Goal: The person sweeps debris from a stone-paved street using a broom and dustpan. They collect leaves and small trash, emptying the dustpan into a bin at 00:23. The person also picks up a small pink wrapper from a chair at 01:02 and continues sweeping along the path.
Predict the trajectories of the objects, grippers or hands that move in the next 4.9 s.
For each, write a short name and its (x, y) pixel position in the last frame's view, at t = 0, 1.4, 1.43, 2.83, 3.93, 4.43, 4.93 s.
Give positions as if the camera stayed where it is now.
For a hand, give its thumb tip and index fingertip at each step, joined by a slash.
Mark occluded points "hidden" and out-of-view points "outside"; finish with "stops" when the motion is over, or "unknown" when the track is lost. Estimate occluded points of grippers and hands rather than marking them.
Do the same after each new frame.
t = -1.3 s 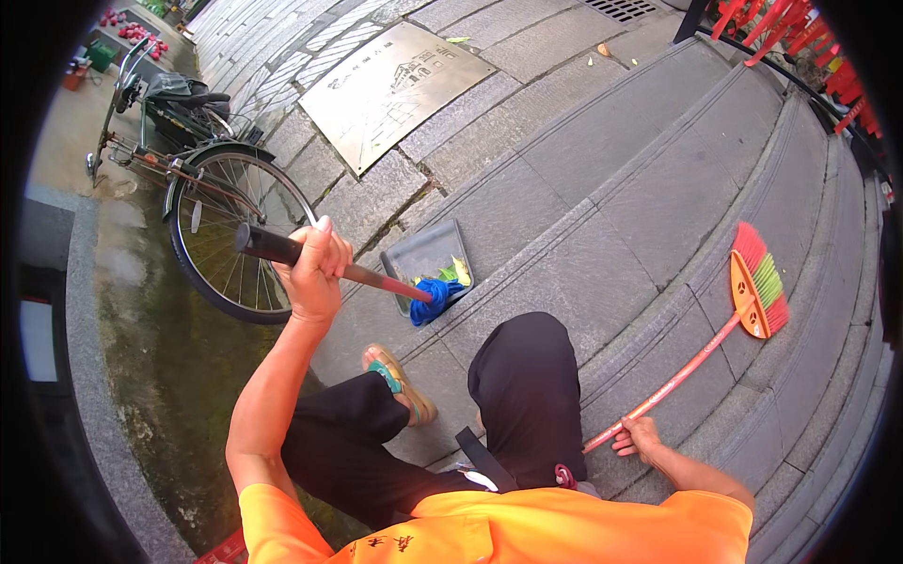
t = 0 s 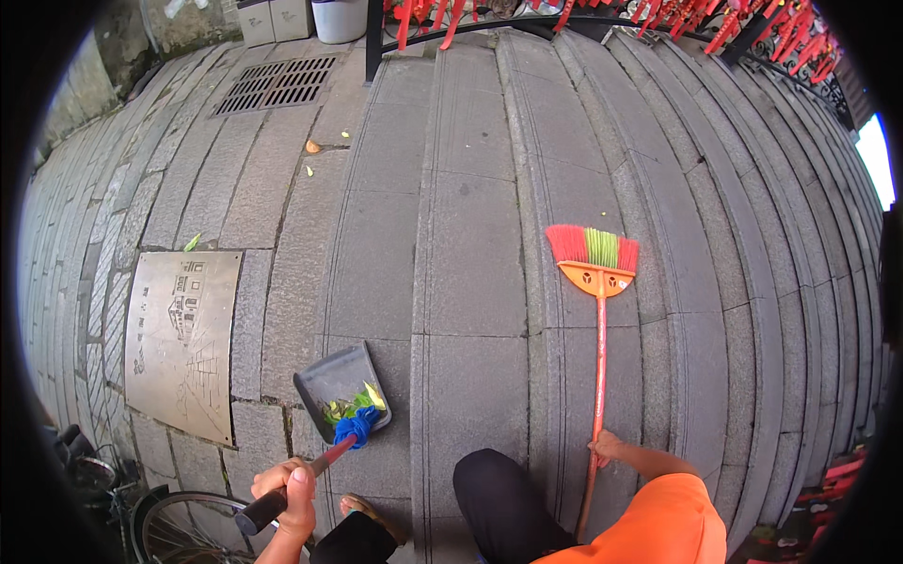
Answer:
red and green broom: (601, 352) (642, 464) (636, 475) (113, 335) (130, 208) (163, 145) (131, 171)
gray long-handled dustpan: (341, 402) (168, 536) (171, 548) (138, 484) (109, 336) (98, 204) (116, 175)
blue cloth: (356, 427) outside outside (151, 505) (112, 350) (88, 217) (110, 172)
left hand: (297, 470)/(294, 494) (143, 528)/(159, 554) (149, 540)/(166, 563) (151, 526)/(160, 531) (106, 359)/(108, 368) (79, 238)/(78, 238) (103, 191)/(105, 189)
right hand: (589, 446)/(595, 455) outside outside (160, 294)/(175, 295) (165, 178)/(168, 186) (170, 145)/(175, 150) (96, 192)/(105, 195)

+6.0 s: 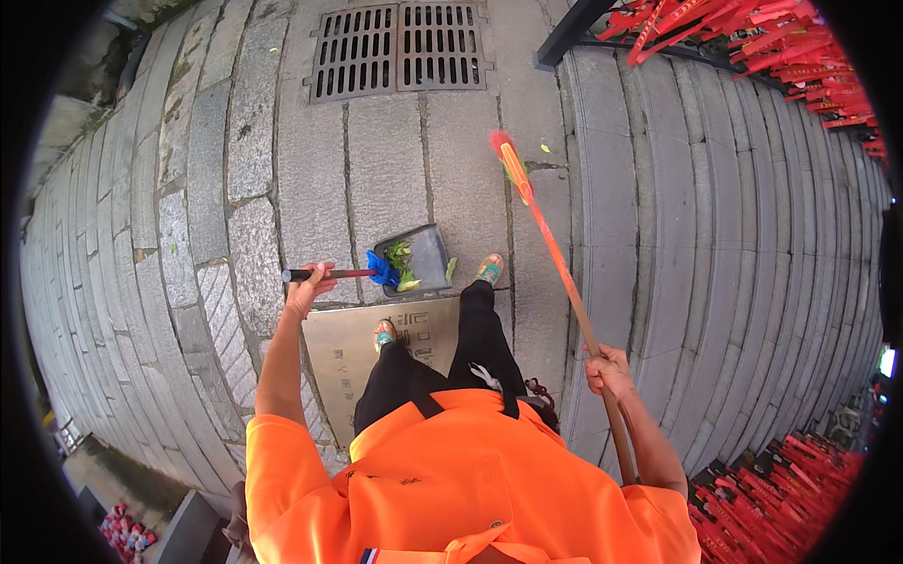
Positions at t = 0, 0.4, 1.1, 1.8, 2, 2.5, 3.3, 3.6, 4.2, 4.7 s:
red and green broom: (564, 275) (601, 210) (566, 267) (549, 295) (514, 268) (599, 205) (625, 256) (628, 269) (598, 268) (513, 299)
gray long-handled dustpan: (406, 264) (488, 203) (482, 180) (451, 174) (439, 180) (469, 180) (545, 197) (541, 202) (479, 238) (373, 292)
blue cloth: (381, 271) (464, 207) (457, 175) (429, 156) (419, 162) (442, 175) (528, 197) (521, 200) (454, 249) (343, 302)
large green leaf: (451, 268) (483, 226) (489, 226) (489, 226) (443, 190) (450, 199) (498, 210) (495, 211) (464, 218) (376, 264)
orange-brown leaf: (515, 163) (516, 163) (444, 197) (428, 192) (419, 197) (433, 199) (475, 213) (475, 211) (445, 221) (363, 269)
left hand: (322, 264)/(329, 271) (434, 218)/(435, 227) (469, 183)/(462, 188) (431, 178)/(427, 177) (427, 188)/(424, 187) (437, 190)/(432, 192) (532, 215)/(527, 216) (529, 217)/(523, 218) (434, 262)/(433, 268) (366, 298)/(361, 303)
right hand: (588, 364)/(584, 352) (612, 245)/(612, 246) (575, 334)/(574, 332) (559, 381)/(554, 373) (556, 372)/(546, 360) (609, 255)/(605, 256) (661, 326)/(657, 326) (647, 337)/(644, 334) (635, 341)/(633, 335) (552, 342)/(549, 333)

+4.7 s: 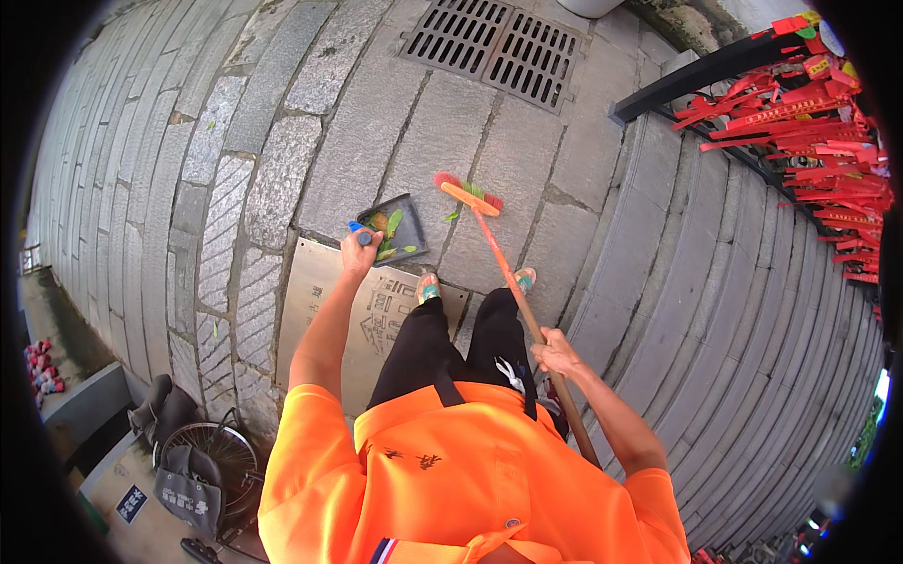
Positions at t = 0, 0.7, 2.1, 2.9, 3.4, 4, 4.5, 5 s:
red and green broom: (516, 293) (522, 217) (178, 256) (143, 299) (141, 291) (140, 168) (142, 108) (134, 124)
gray long-handled dustpan: (389, 233) (358, 224) (218, 348) (185, 361) (187, 361) (134, 267) (116, 173) (125, 146)
blue cloth: (358, 228) (346, 250) (229, 353) (193, 366) (195, 367) (137, 279) (114, 188) (123, 156)
large green leaf: (394, 221) (378, 217) (261, 332) (234, 340) (239, 341) (177, 265) (161, 174) (175, 153)
orange-brown leaf: (378, 223) (345, 225) (218, 356) (187, 368) (188, 366) (132, 272) (113, 177) hidden
left hand: (381, 234)/(373, 238) (309, 260)/(317, 266) (228, 394)/(234, 389) (191, 384)/(198, 383) (193, 386)/(200, 385) (124, 302)/(130, 303) (106, 194)/(109, 198) (120, 150)/(122, 156)
right hand: (537, 347)/(536, 340) (573, 295)/(572, 289) (201, 218)/(207, 214) (147, 266)/(145, 266) (127, 261)/(134, 256) (149, 170)/(157, 164) (146, 121)/(153, 116) (126, 134)/(134, 124)

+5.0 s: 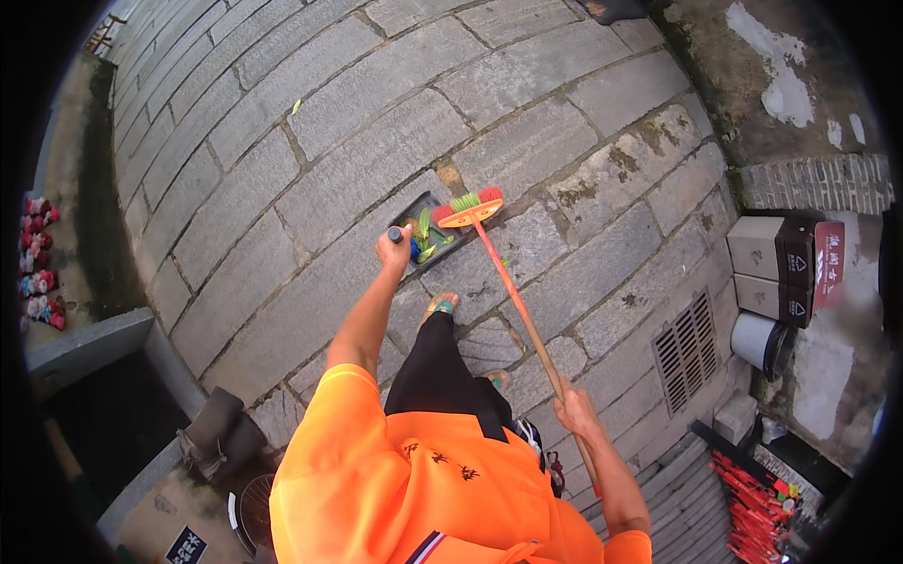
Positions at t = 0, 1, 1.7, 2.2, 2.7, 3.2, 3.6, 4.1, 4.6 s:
red and green broom: (519, 307) (520, 369) (550, 460) (567, 462) (622, 458) (682, 424) (724, 400) (747, 358) (745, 385)
gray long-handled dustpan: (426, 234) (485, 267) (541, 325) (555, 343) (619, 354) (677, 334) (701, 331) stops
blue cloth: (413, 248) (464, 253) (533, 304) (552, 323) (605, 348) (668, 331) (693, 330) (697, 334) (702, 336)
large green leaf: (425, 223) hidden (551, 325) (564, 344) (625, 352) (682, 330) (704, 327) stops
orange-brown leaf: hidden hidden (547, 314) (560, 334) (619, 346) (677, 327) (701, 325) (704, 325) hidden
left hand: (411, 228)/(406, 235) (476, 276)/(467, 274) (526, 335)/(521, 329) (548, 344)/(543, 338) (624, 321)/(615, 321) (680, 309)/(672, 307) (701, 312)/(695, 313) (699, 329)/(694, 331) (703, 340)/(696, 341)
right hand: (557, 403)/(563, 384) (527, 486)/(526, 474) (500, 524)/(504, 513) (518, 550)/(519, 536) (563, 529)/(566, 518) (648, 490)/(648, 480) (708, 442)/(706, 435) (739, 388)/(738, 384) (752, 440)/(749, 433)

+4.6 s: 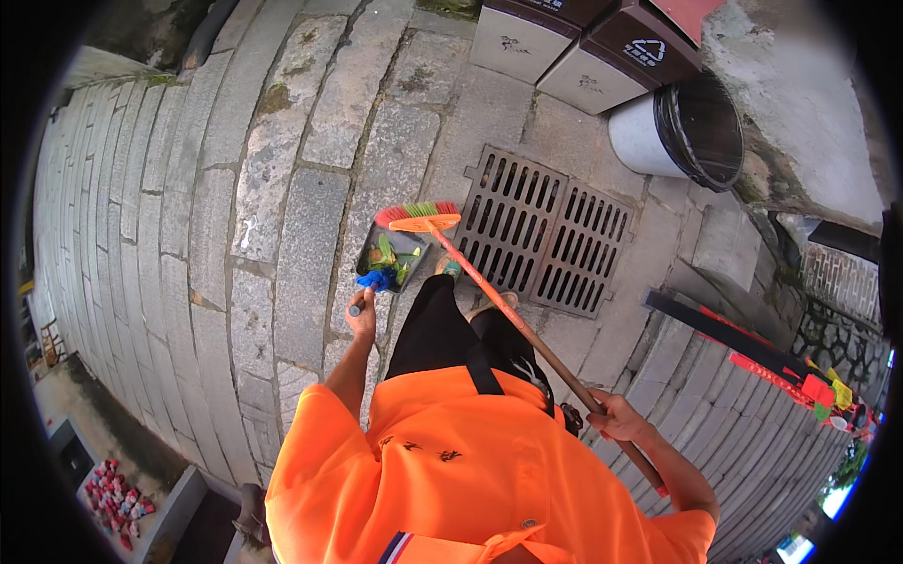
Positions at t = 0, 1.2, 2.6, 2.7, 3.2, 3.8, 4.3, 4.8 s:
red and green broom: (505, 310) (646, 360) (649, 359) (643, 361) (644, 362) (461, 240) (335, 179) (285, 180)
gray long-handled dustpan: (389, 261) (814, 234) (829, 222) (844, 248) (666, 302) (266, 317) (163, 361) (202, 276)
blue cloth: (374, 281) (822, 212) (839, 205) (847, 234) (641, 322) (269, 344) (186, 386) (291, 268)
large green leaf: (385, 250) (814, 242) hidden hidden hidden hidden hidden hidden
left hand: (369, 290)/(369, 295) (800, 245)/(799, 229) (779, 240)/(780, 229) (813, 256)/(810, 242) (746, 172)/(696, 197) (196, 243)/(218, 283) (111, 337)/(139, 363) (55, 345)/(85, 362)
right hand: (591, 417)/(581, 400) (594, 434)/(589, 428) (600, 430)/(593, 427) (599, 430)/(593, 425) (635, 384)/(629, 366) (516, 277)/(499, 260) (379, 180)/(370, 183) (315, 243)/(264, 238)

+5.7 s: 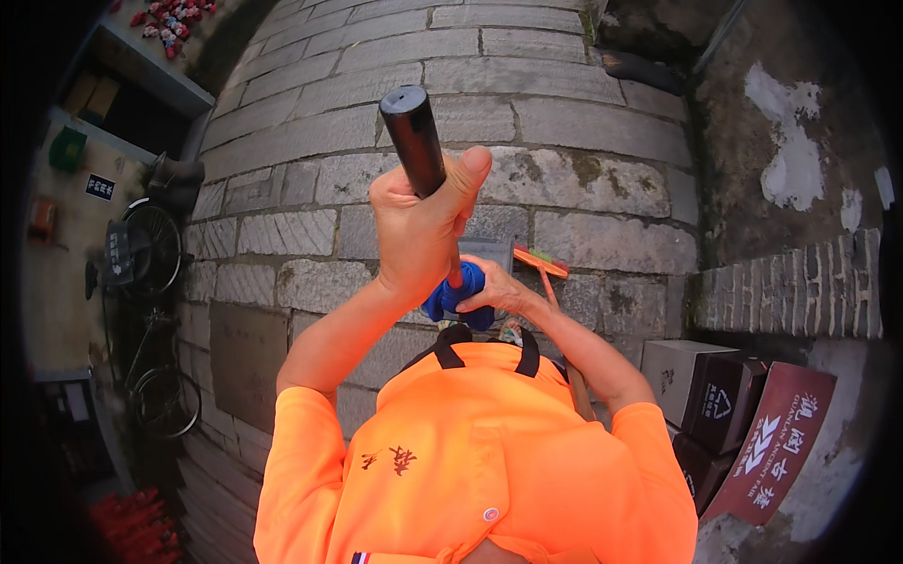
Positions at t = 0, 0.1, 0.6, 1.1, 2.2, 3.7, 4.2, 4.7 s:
red and green broom: (550, 293) (550, 293) (550, 293) (550, 293) (550, 293) (516, 278) (357, 169) (291, 168)
gray long-handled dustpan: (466, 258) (459, 260) (451, 272) (450, 276) (487, 285) (342, 311) (300, 277) (300, 253)
blue cloth: (459, 296) (449, 294) (451, 298) (444, 307) (470, 316) (342, 321) (300, 291) (293, 266)
left hand: (478, 161)/(459, 201) (469, 177)/(452, 192) (438, 328)/(445, 289) (426, 325)/(422, 312) (455, 337)/(443, 338) (329, 296)/(337, 309) (283, 288)/(291, 298) (277, 275)/(282, 280)
right hand: (461, 309)/(447, 265) (459, 310)/(447, 269) (459, 320)/(439, 287) (478, 285)/(482, 285) (494, 312)/(483, 312) (574, 314)/(575, 316) (440, 203)/(443, 203) (359, 150)/(364, 161)

